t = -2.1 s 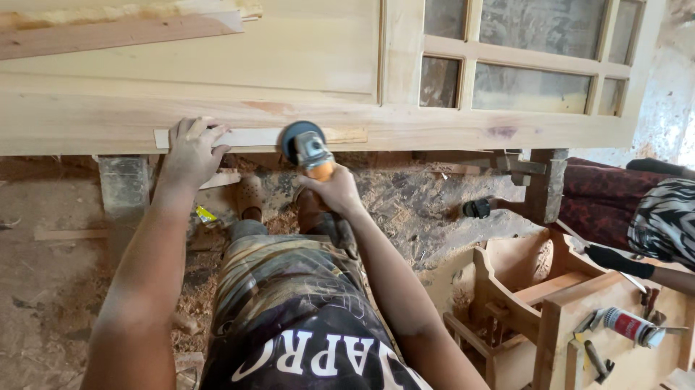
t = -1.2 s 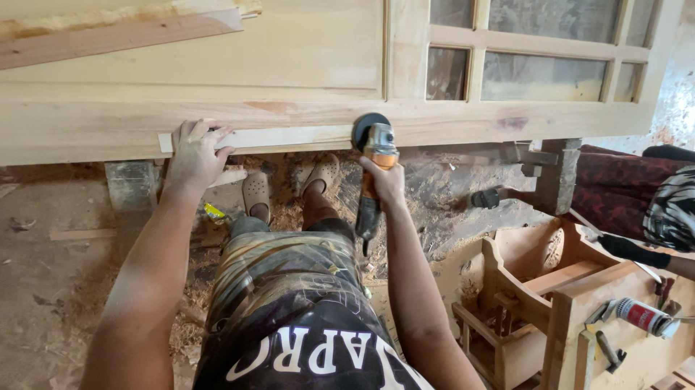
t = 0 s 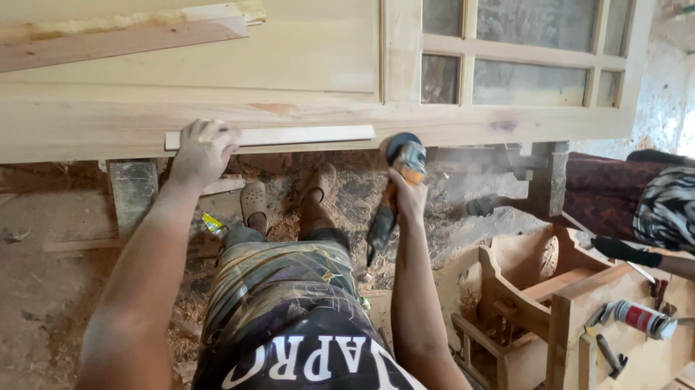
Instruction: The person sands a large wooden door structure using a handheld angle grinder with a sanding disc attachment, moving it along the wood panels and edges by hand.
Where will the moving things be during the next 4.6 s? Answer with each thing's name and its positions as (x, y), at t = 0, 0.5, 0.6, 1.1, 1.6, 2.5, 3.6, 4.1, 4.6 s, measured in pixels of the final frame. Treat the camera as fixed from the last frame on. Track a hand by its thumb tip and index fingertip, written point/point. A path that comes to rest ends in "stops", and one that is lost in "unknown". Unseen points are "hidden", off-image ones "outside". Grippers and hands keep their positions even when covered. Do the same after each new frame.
orange angle grinder with sanding disc: (405, 175) (322, 164) (311, 158) (382, 147) (345, 141) (359, 138) (392, 152) (454, 225) (449, 214)
pale whitish wood strip: (271, 136) (266, 127) (263, 126) (264, 129) (258, 129) (257, 127) (261, 124) (397, 125) (483, 119)
left hand: (231, 145)/(235, 132) (231, 143)/(217, 122) (223, 144)/(213, 125) (218, 146)/(210, 128) (217, 145)/(209, 126) (215, 143)/(202, 123) (217, 142)/(206, 124) (368, 124)/(366, 107) (315, 45)/(315, 26)
right hand: (391, 173)/(395, 175) (306, 175)/(321, 174) (294, 168)/(307, 163) (366, 147)/(372, 149) (327, 145)/(336, 146) (341, 143)/(351, 144) (377, 154)/(383, 158) (446, 219)/(445, 216) (439, 207)/(439, 204)

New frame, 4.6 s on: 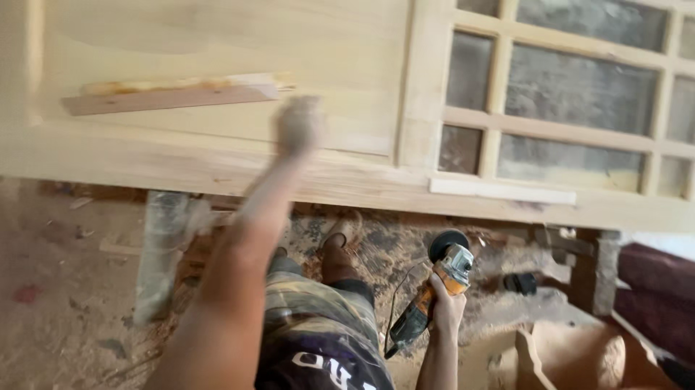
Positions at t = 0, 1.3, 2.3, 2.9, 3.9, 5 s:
orange angle grinder with sanding disc: (445, 285) (345, 247) (337, 212) (357, 206) (357, 214) (299, 195)
pinkish wood strip: (168, 101) (278, 175) (294, 178) stops
left hand: (318, 115)/(318, 99) (281, 177)/(283, 165) (221, 189)/(219, 172) stops
right hand: (434, 276)/(437, 272) (327, 250)/(334, 245) (318, 219)/(328, 220) (340, 205)/(348, 208) (337, 219)/(346, 220) (278, 205)/(294, 206)

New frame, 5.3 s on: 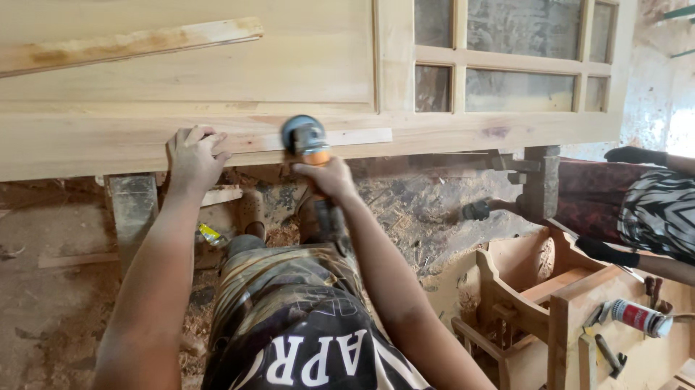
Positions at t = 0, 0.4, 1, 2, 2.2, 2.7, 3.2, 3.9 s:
orange angle grinder with sanding disc: (314, 158) (417, 165) (304, 168) (369, 149) (350, 149) (292, 151) (387, 146) (314, 159)
left hand: (228, 155)/(224, 136) (226, 152)/(219, 140) (221, 153)/(212, 135) stops
right hand: (298, 169)/(311, 172) (404, 160)/(407, 163) (291, 181)/(305, 178) (354, 152)/(361, 153) (332, 154)/(341, 155) (276, 164)/(289, 165) (371, 153)/(378, 154) (300, 171)/(312, 169)

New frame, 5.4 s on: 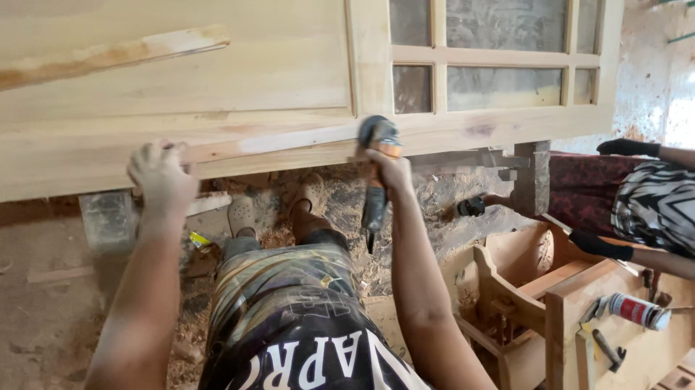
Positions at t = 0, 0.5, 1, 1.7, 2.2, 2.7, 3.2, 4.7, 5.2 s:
orange angle grinder with sanding disc: (383, 155) (418, 183) (391, 179) (290, 185) (325, 170) (348, 160) (298, 161) (302, 162) (384, 182)
pinkish wood strip: (255, 144) (257, 78) (216, 159) (242, 146) stops
left hand: (200, 164)/(190, 152) (256, 115)/(255, 102) (226, 166)/(223, 158) (203, 164)/(191, 145) (198, 162)/(191, 144) (198, 163)/(191, 144) (197, 163)/(190, 143) (196, 163)/(188, 142) (194, 149)/(192, 144)
right hand: (367, 157)/(374, 158) (401, 181)/(402, 181) (378, 183)/(380, 180) (276, 200)/(287, 194) (307, 181)/(317, 181) (332, 163)/(340, 165) (278, 170)/(289, 170) (285, 174)/(298, 176) (362, 185)/(369, 183)

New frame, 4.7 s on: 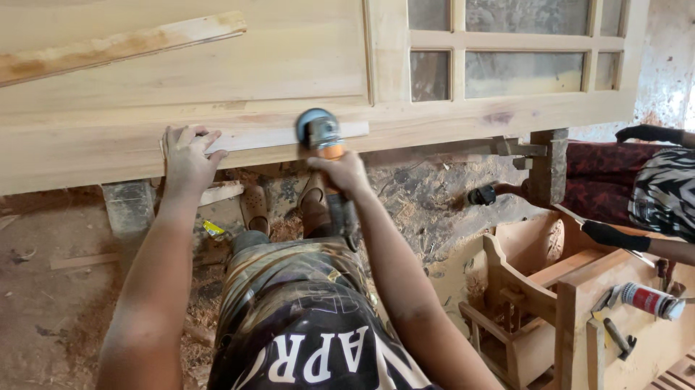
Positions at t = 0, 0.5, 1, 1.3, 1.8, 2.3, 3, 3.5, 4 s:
orange angle grinder with sanding disc: (329, 152) (413, 172) (316, 165) (380, 155) (349, 148) (331, 156) (472, 209) (451, 190) (366, 183)
pinkish wood strip: (267, 136) (267, 137) (265, 137) (267, 138) (269, 139) (265, 136) (394, 118) (472, 110) (472, 110)
left hand: (226, 154)/(218, 133) (224, 140)/(222, 135) (225, 155)/(219, 135) (226, 155)/(220, 136) (226, 155)/(220, 137) (224, 153)/(217, 134) (371, 129)/(369, 111) (327, 52)/(321, 30) (125, 54)/(113, 38)
right hand: (313, 163)/(325, 166) (391, 174)/(396, 173) (304, 179)/(315, 176) (361, 161)/(368, 162) (330, 154)/(339, 155) (314, 168)/(326, 168) (460, 205)/(459, 203) (436, 191)/(435, 186) (352, 189)/(353, 184)

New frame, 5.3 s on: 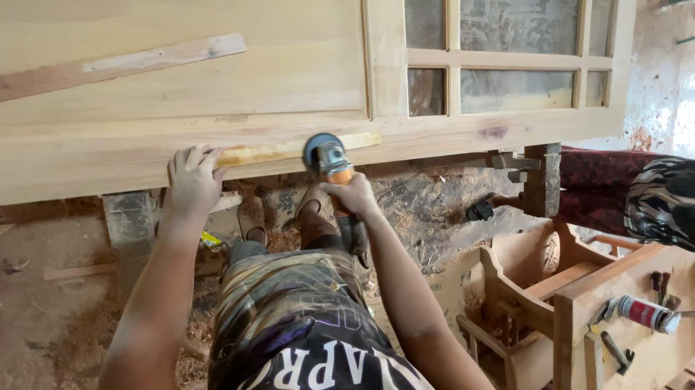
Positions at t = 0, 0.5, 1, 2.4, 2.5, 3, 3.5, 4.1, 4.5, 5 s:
orange angle grinder with sanding disc: (339, 175) (391, 164) (373, 164) (380, 168) (390, 167) (333, 165) (366, 167) (401, 179) (307, 181) (381, 172)
right hand: (323, 188)/(333, 187) (375, 170)/(380, 171) (358, 169)/(365, 169) (364, 175)/(371, 177) (373, 172)/(379, 174) (314, 177)/(327, 176) (347, 178)/(356, 179) (382, 185)/(389, 182) (294, 195)/(306, 191) (364, 180)/(371, 181)

